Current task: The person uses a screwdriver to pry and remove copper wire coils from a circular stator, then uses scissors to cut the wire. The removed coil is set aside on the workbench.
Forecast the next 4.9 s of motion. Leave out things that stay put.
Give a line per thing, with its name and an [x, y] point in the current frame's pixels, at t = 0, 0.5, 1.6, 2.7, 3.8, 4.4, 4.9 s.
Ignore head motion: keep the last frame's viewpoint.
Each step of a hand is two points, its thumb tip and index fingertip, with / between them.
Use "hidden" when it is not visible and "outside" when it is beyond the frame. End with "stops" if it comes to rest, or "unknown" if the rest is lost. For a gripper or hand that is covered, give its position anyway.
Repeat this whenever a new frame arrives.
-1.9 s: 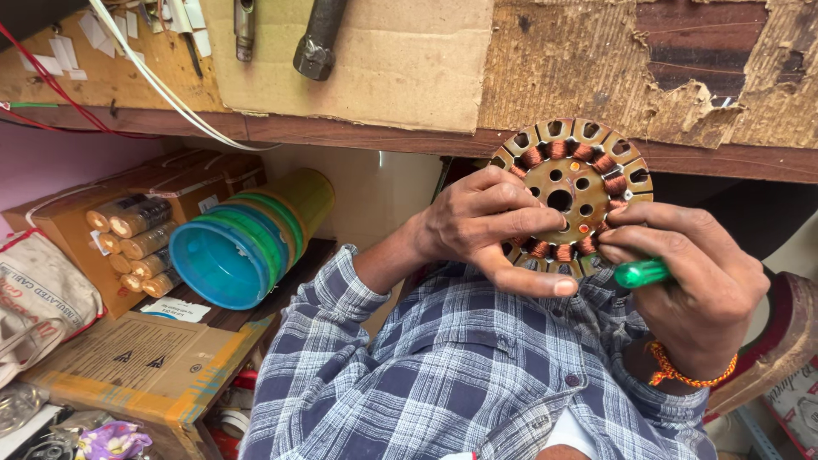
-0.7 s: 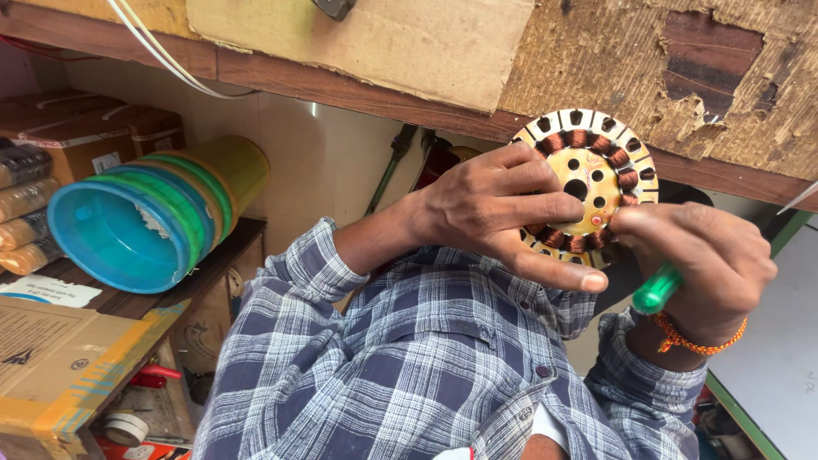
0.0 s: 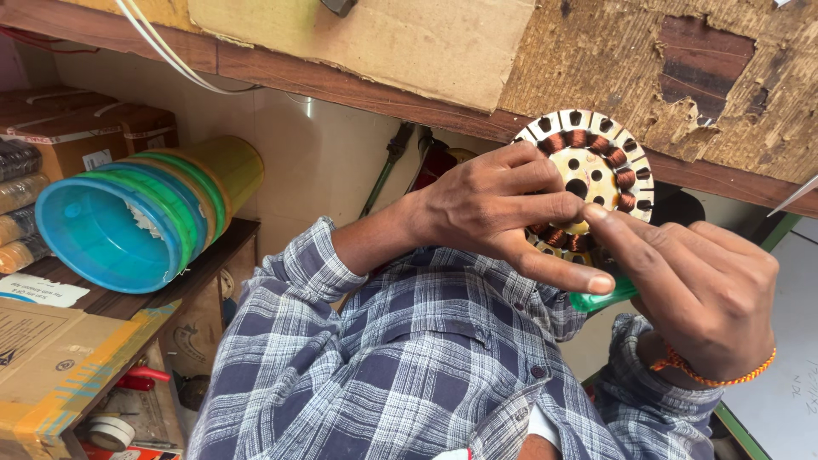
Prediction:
circular stator with copper coils: [576, 189] [612, 158] [571, 117] [542, 127] [574, 115] [582, 110] [580, 109]
green-handled screwdriver: [611, 290] [780, 280] [666, 139] [629, 105] [750, 217] [692, 142] [692, 143]
left hand: [565, 220]/[591, 293] [597, 173]/[634, 140] [533, 119]/[569, 20] [540, 73]/[569, 33] [550, 25]/outside [542, 43]/outside [546, 53]/outside
right hand: [613, 260]/[604, 211] [767, 231]/[791, 208] [608, 117]/[638, 88] [605, 84]/[633, 61] [779, 243]/[722, 229] [656, 140]/[688, 108] [659, 139]/[683, 112]

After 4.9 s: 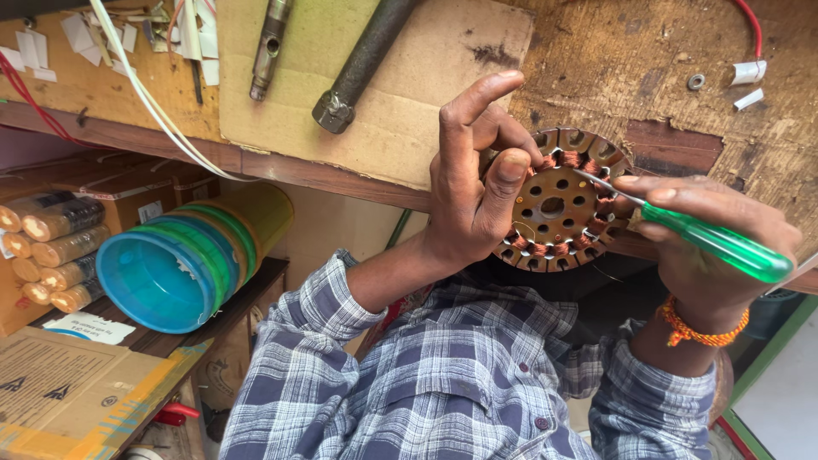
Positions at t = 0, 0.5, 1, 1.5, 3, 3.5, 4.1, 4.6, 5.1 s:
circular stator with copper coils: [555, 202] [555, 202] [557, 207] [544, 200] [590, 192] [606, 224] [600, 244] [613, 240] [625, 239]
green-handled screwdriver: [677, 224] [694, 185] [695, 177] [766, 294] [671, 277] [725, 278] [716, 277] [717, 274] [726, 280]
left hand: [518, 157]/[505, 84] [512, 161]/[497, 84] [507, 165]/[493, 88] [491, 110]/[479, 37] [564, 285]/[567, 212] [558, 258]/[556, 204] [575, 290]/[588, 242] [590, 272]/[596, 251] [612, 270]/[612, 243]
right hand: [644, 218]/[667, 193] [661, 188]/[675, 159] [703, 187]/[677, 172] [807, 324]/[783, 277] [628, 234]/[648, 193] [647, 241]/[659, 187] [661, 269]/[662, 208] [655, 231]/[670, 209] [670, 228]/[684, 205]

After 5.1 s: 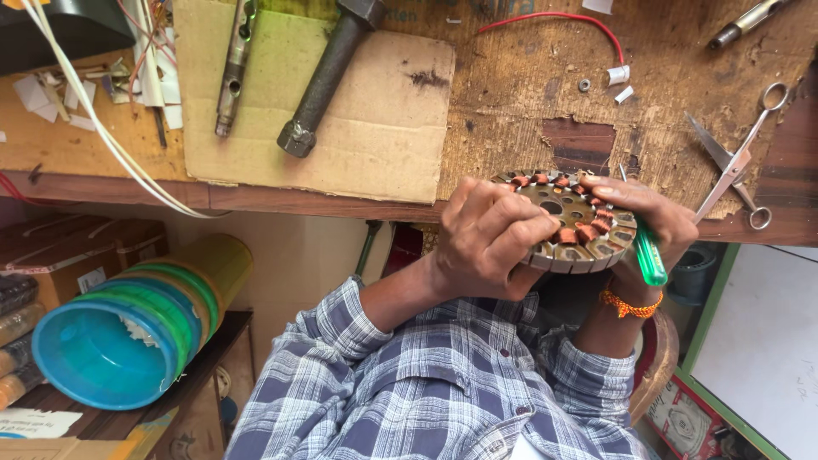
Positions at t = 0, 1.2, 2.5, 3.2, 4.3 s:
green-handled screwdriver: [644, 240] [652, 253] [715, 315] [689, 308] [721, 315]
left hand: [556, 246]/[551, 221] [560, 263]/[566, 225] [544, 259]/[562, 222] [545, 258]/[557, 224] [562, 263]/[574, 219]
right hand: [594, 206]/[601, 186] [611, 208]/[610, 192] [682, 325]/[710, 277] [639, 314]/[666, 267] [680, 325]/[656, 262]

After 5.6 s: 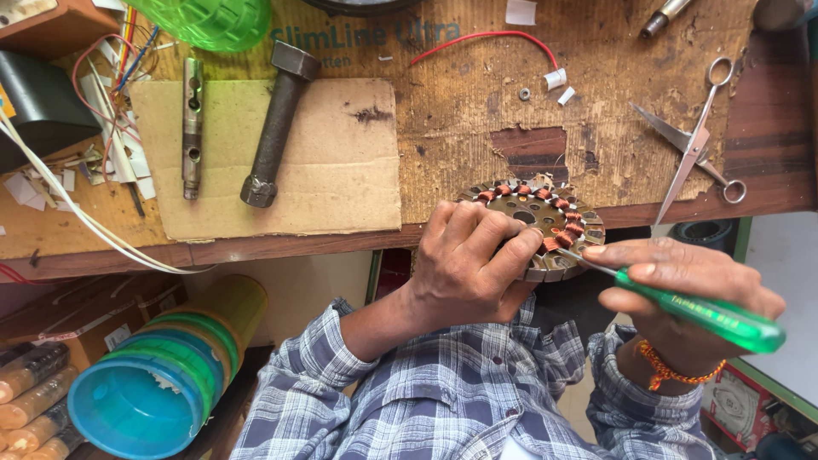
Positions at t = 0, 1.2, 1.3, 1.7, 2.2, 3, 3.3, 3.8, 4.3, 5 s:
circular stator with copper coils: [529, 227] [531, 231] [530, 232] [528, 225] [529, 232] [531, 230] [530, 228] [532, 229] [532, 231] [511, 231]
green-handled screwdriver: [665, 296] [687, 302] [681, 309] [661, 312] [683, 290] [687, 280] [689, 277] [683, 295] [667, 330] [704, 278]
left hand: [526, 271]/[537, 233] [533, 272]/[537, 239] [534, 272]/[537, 238] [532, 264]/[529, 225] [531, 277]/[529, 237] [532, 273]/[531, 231] [533, 271]/[530, 229] [537, 275]/[534, 236] [538, 278]/[535, 238] [508, 270]/[504, 225]
right hand: [605, 291]/[644, 256] [656, 315]/[699, 271] [650, 314]/[696, 275] [640, 309]/[680, 289] [690, 293]/[701, 269] [696, 296]/[695, 257] [691, 300]/[700, 252] [669, 312]/[696, 269] [645, 321]/[680, 297] [740, 301]/[712, 255]

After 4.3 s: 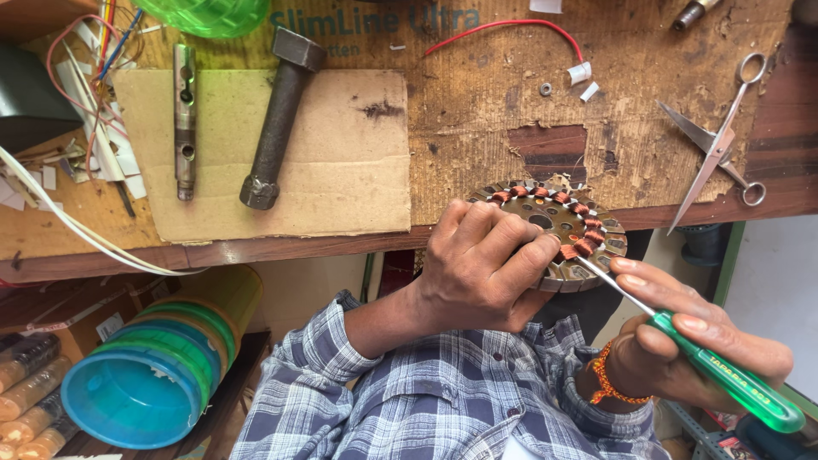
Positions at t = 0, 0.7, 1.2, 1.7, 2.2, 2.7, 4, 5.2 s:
circular stator with copper coils: [546, 233] [525, 233] [481, 193] [522, 195] [550, 175] [554, 215] [559, 201] [568, 226]
green-handled screwdriver: [685, 340] [717, 281] [582, 256] [677, 282] [696, 281] [688, 268] [590, 300] [668, 299]
left hand: [550, 280]/[549, 242] [520, 273]/[518, 228] [513, 215]/[467, 154] [501, 225]/[583, 183] [531, 189]/[566, 136] [534, 225]/[585, 169] [536, 224]/[579, 155] [548, 220]/[595, 193]
right hand: [663, 331]/[699, 306] [753, 306]/[726, 258] [614, 261]/[574, 243] [691, 310]/[678, 270] [706, 307]/[709, 252] [669, 284]/[689, 233] [560, 296]/[601, 283] [612, 280]/[651, 263]

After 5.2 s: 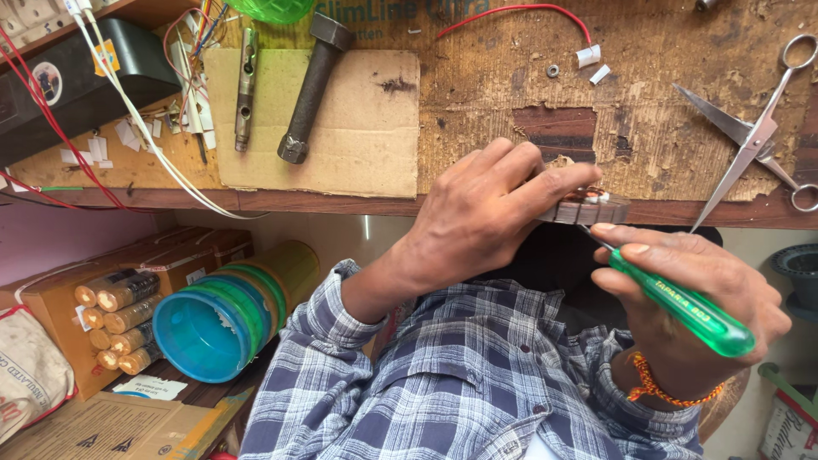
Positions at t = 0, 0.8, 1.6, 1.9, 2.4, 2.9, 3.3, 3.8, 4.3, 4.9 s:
circular stator with copper coils: [562, 204] [557, 153] [537, 203] [518, 205] [521, 215] [538, 219] [548, 215] [545, 212] [522, 218] [528, 207]
green-handled screwdriver: [654, 284] [577, 256] [671, 322] [653, 337] [599, 321] [630, 301] [660, 268] [691, 300] [695, 298] [691, 283]
left hand: [547, 199]/[587, 169] [526, 175]/[541, 133] [512, 216]/[524, 185] [488, 209]/[500, 185] [492, 219]/[508, 203] [504, 217]/[531, 204] [514, 217]/[550, 193] [513, 217]/[540, 191] [499, 219]/[512, 206] [501, 209]/[518, 185]
right hand: [597, 259]/[642, 246] [553, 265]/[591, 258] [648, 325]/[671, 284] [631, 346]/[649, 308] [560, 310]/[606, 281] [590, 285]/[627, 280] [639, 268]/[650, 250] [711, 343]/[668, 302] [755, 330]/[695, 323] [750, 362]/[696, 301]

